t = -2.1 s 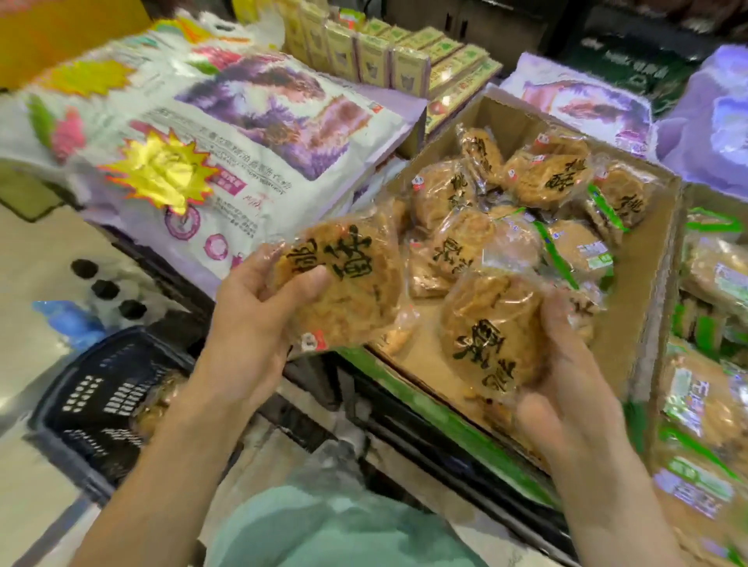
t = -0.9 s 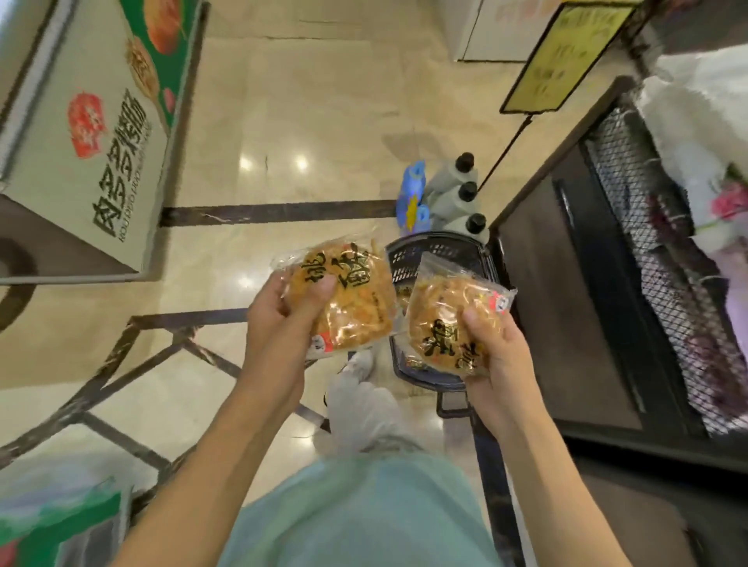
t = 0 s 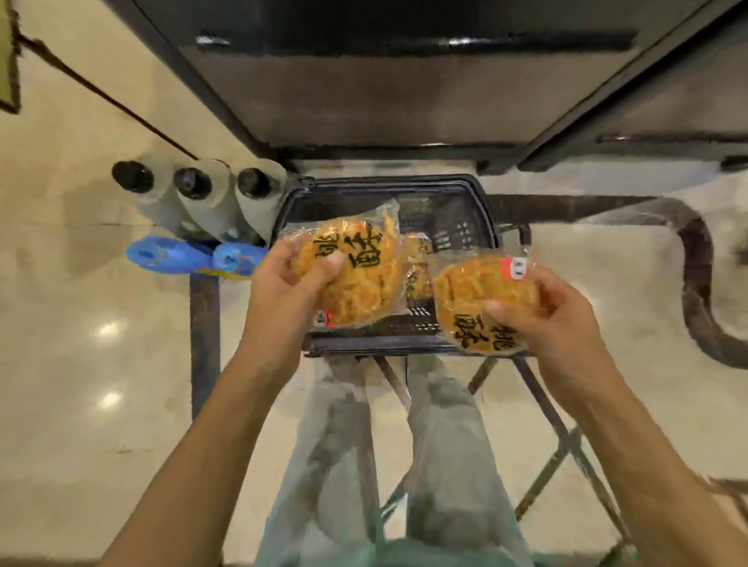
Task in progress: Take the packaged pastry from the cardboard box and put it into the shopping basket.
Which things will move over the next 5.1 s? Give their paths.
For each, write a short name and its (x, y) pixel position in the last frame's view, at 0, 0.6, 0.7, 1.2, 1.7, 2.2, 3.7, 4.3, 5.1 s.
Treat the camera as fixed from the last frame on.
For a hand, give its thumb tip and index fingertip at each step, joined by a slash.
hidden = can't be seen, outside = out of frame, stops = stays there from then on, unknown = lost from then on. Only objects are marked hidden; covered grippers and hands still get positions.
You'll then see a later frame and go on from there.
round pastry in clear wrapper with black characters: (348, 267) (345, 251) (347, 250) (384, 244) stops
round pastry in clear wrapper with black characters: (483, 302) (383, 285) stops
left hand: (335, 257)/(329, 243) (346, 247)/(343, 238) (352, 245)/(349, 238) (394, 246)/(395, 234) (396, 266)/(395, 231) (383, 266)/(393, 235) unknown
right hand: (485, 309)/(496, 275) (385, 285)/(380, 269) (386, 283)/(381, 267) (408, 272)/(406, 252) (426, 275)/(428, 254) (429, 274)/(433, 248) unknown

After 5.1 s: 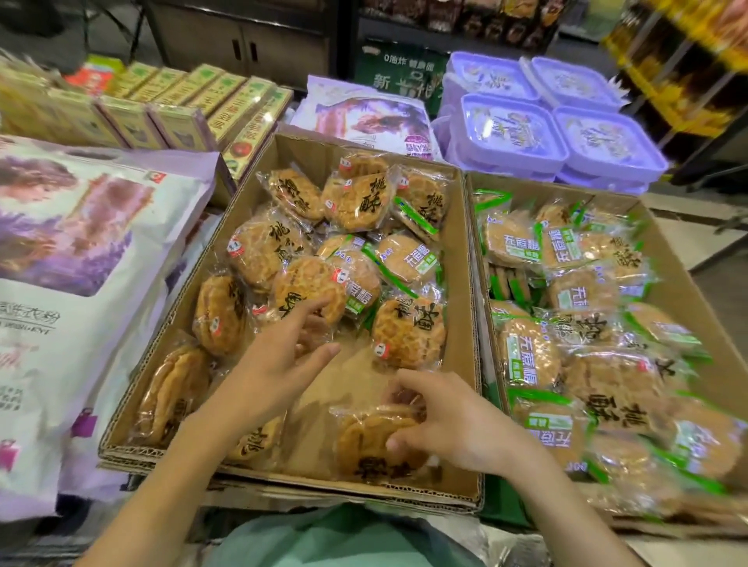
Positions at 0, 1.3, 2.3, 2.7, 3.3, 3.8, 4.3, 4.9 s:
round pastry in clear wrapper with black characters: (409, 331) (137, 496) hidden hidden outside outside outside outside
round pastry in clear wrapper with black characters: (380, 442) (381, 433) hidden outside outside outside outside outside
left hand: (338, 347)/(335, 298) (145, 475)/(65, 468) unknown
right hand: (382, 446)/(388, 411) (407, 425)/(387, 388) unknown

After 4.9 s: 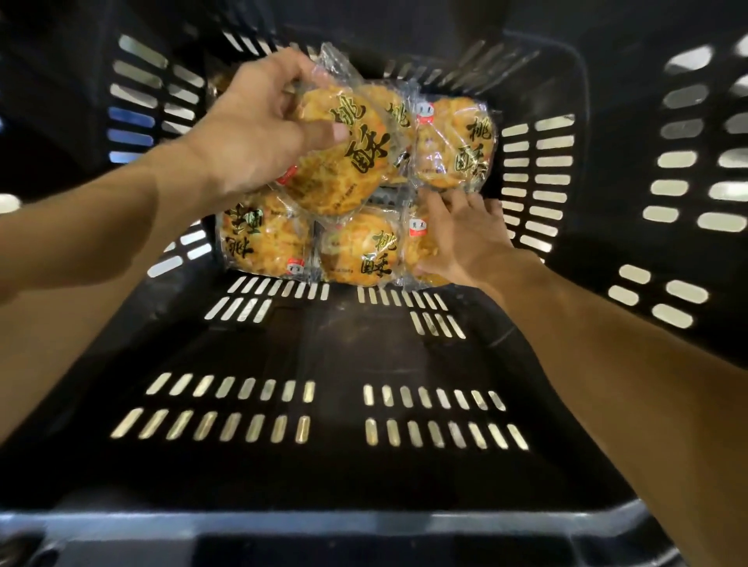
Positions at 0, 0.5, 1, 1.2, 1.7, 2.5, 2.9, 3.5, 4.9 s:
round pastry in clear wrapper with black characters: (339, 146) (427, 127) (459, 144) stops
left hand: (349, 127)/(339, 87) (454, 120)/(461, 79) (467, 150)/(498, 78) (463, 189)/(485, 110) (470, 188)/(497, 107) (449, 198)/(448, 118) unknown
right hand: (413, 268)/(425, 191) (477, 259)/(483, 195) (677, 342)/(653, 280) (670, 330)/(656, 264) (666, 348)/(655, 292) (657, 345)/(655, 308) unknown

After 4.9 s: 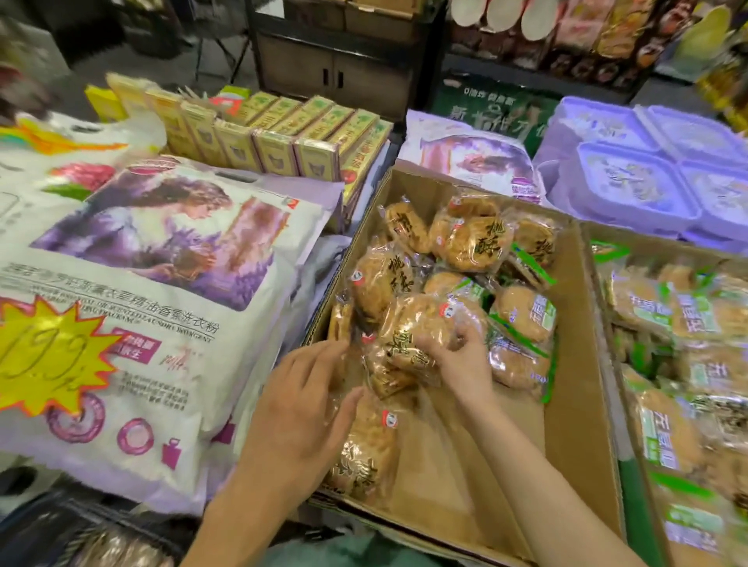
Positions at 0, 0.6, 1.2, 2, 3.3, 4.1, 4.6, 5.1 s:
round pastry in clear wrapper with black characters: (340, 325) (343, 313) (337, 331) hidden outside outside outside (98, 558)
round pastry in clear wrapper with black characters: (416, 333) (478, 359) (493, 411) hidden outside outside outside outside
left hand: (358, 386)/(344, 344) (384, 341)/(354, 293) (319, 346)/(287, 291) unknown
right hand: (411, 333)/(439, 332) (469, 361)/(493, 357) (489, 411)/(511, 372) unknown

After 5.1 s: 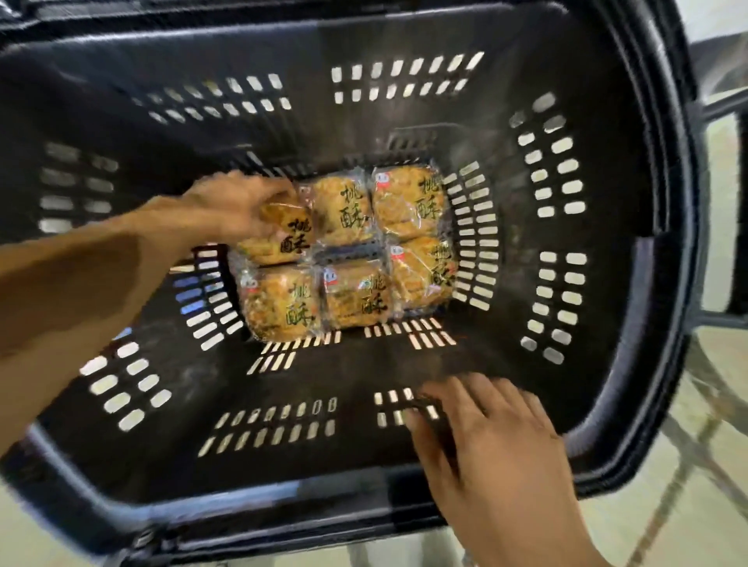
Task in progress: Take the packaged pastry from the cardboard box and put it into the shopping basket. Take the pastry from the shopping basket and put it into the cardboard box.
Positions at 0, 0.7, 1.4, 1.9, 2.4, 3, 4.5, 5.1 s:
round pastry in clear wrapper with black characters: (276, 224) (258, 220) hidden hidden hidden hidden hidden hidden
left hand: (285, 233)/(296, 196) (287, 266)/(293, 210) unknown
right hand: (416, 414)/(428, 408) (415, 407)/(422, 385) unknown

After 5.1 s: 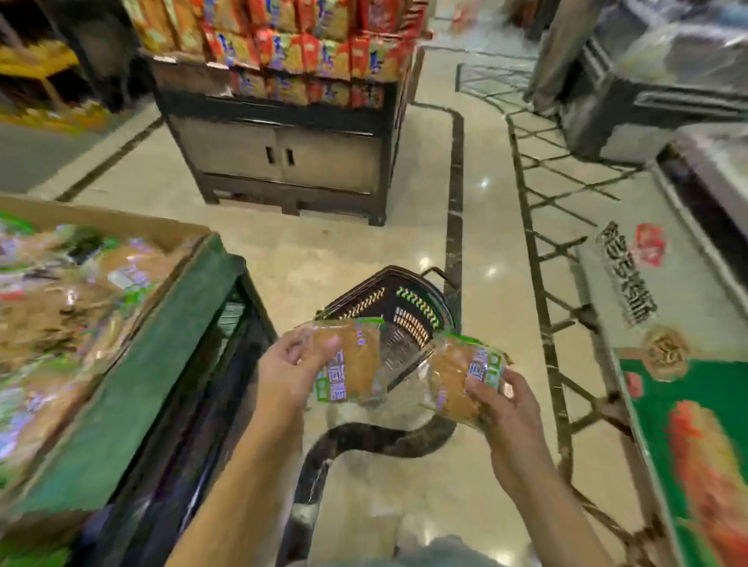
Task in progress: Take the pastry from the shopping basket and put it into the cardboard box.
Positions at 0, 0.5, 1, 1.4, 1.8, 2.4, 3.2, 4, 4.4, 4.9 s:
round pastry in green-trimmed wrapper: (346, 360) (388, 285) (391, 308) (387, 332) (375, 329) (371, 331) (375, 310) hidden hidden hidden
round pastry in green-trimmed wrapper: (463, 376) (458, 312) (406, 329) (411, 349) (401, 334) (395, 336) (391, 317) hidden hidden hidden
left hand: (346, 343)/(328, 335) (391, 271)/(379, 270) (394, 304)/(389, 302) (392, 330)/(386, 327) (374, 325)/(372, 327) (369, 325)/(360, 320) (378, 323)/(375, 311) (142, 394)/(69, 395) unknown
right hand: (465, 386)/(476, 369) (458, 310)/(470, 310) (404, 327)/(414, 330) (409, 349)/(419, 351) (399, 334)/(407, 330) (396, 335)/(407, 333) (394, 323)/(404, 314) (211, 299)/(183, 284) outside outside

